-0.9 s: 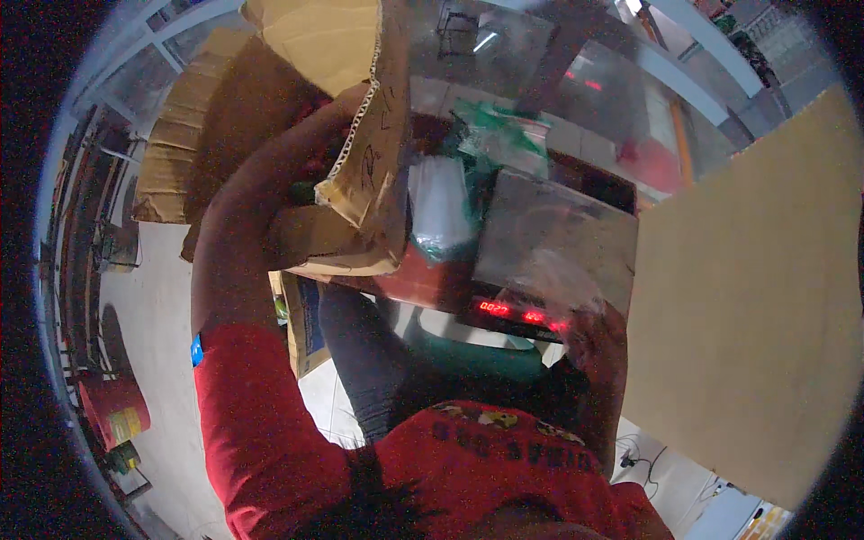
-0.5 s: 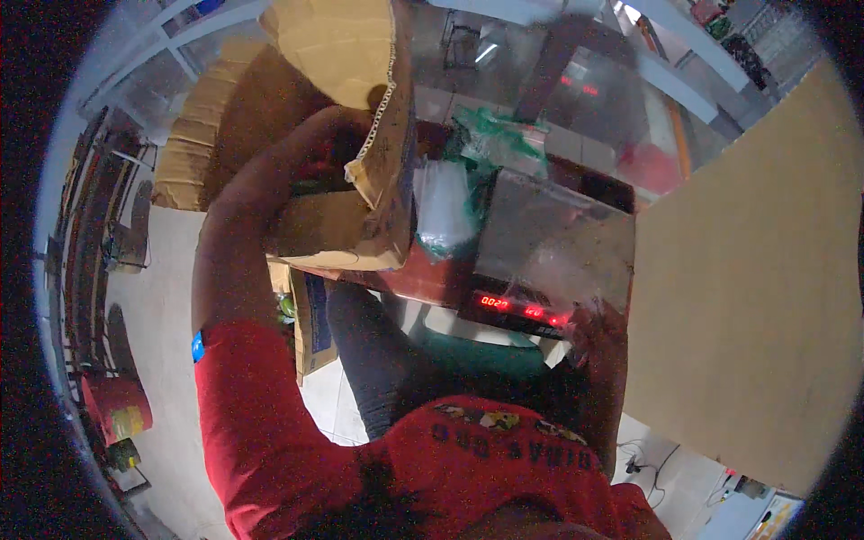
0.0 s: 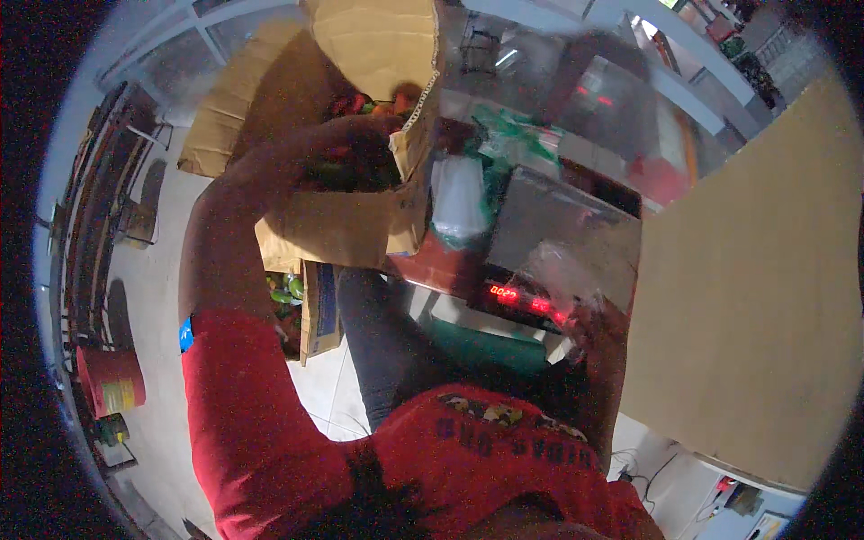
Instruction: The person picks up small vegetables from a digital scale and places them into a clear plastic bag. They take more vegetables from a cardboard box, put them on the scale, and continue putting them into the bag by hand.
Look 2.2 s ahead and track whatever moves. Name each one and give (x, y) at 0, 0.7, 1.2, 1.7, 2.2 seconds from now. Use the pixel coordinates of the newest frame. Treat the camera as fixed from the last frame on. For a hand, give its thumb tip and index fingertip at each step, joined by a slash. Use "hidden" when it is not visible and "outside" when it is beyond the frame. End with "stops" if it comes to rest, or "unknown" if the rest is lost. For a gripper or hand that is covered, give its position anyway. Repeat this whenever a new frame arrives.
clear plastic bag: (562, 281) (602, 286) (682, 309) (674, 308) (668, 306)
handful of red peppers: (398, 103) outside (588, 232) (574, 242) (584, 238)
left hand: (398, 153)/(399, 147) (338, 27)/outside (583, 259)/(600, 219) (570, 263)/(592, 227) (585, 259)/(602, 236)
right hand: (588, 310)/(584, 304) (629, 313)/(623, 309) (692, 334)/(680, 334) (685, 329)/(674, 330) (682, 328)/(670, 334)

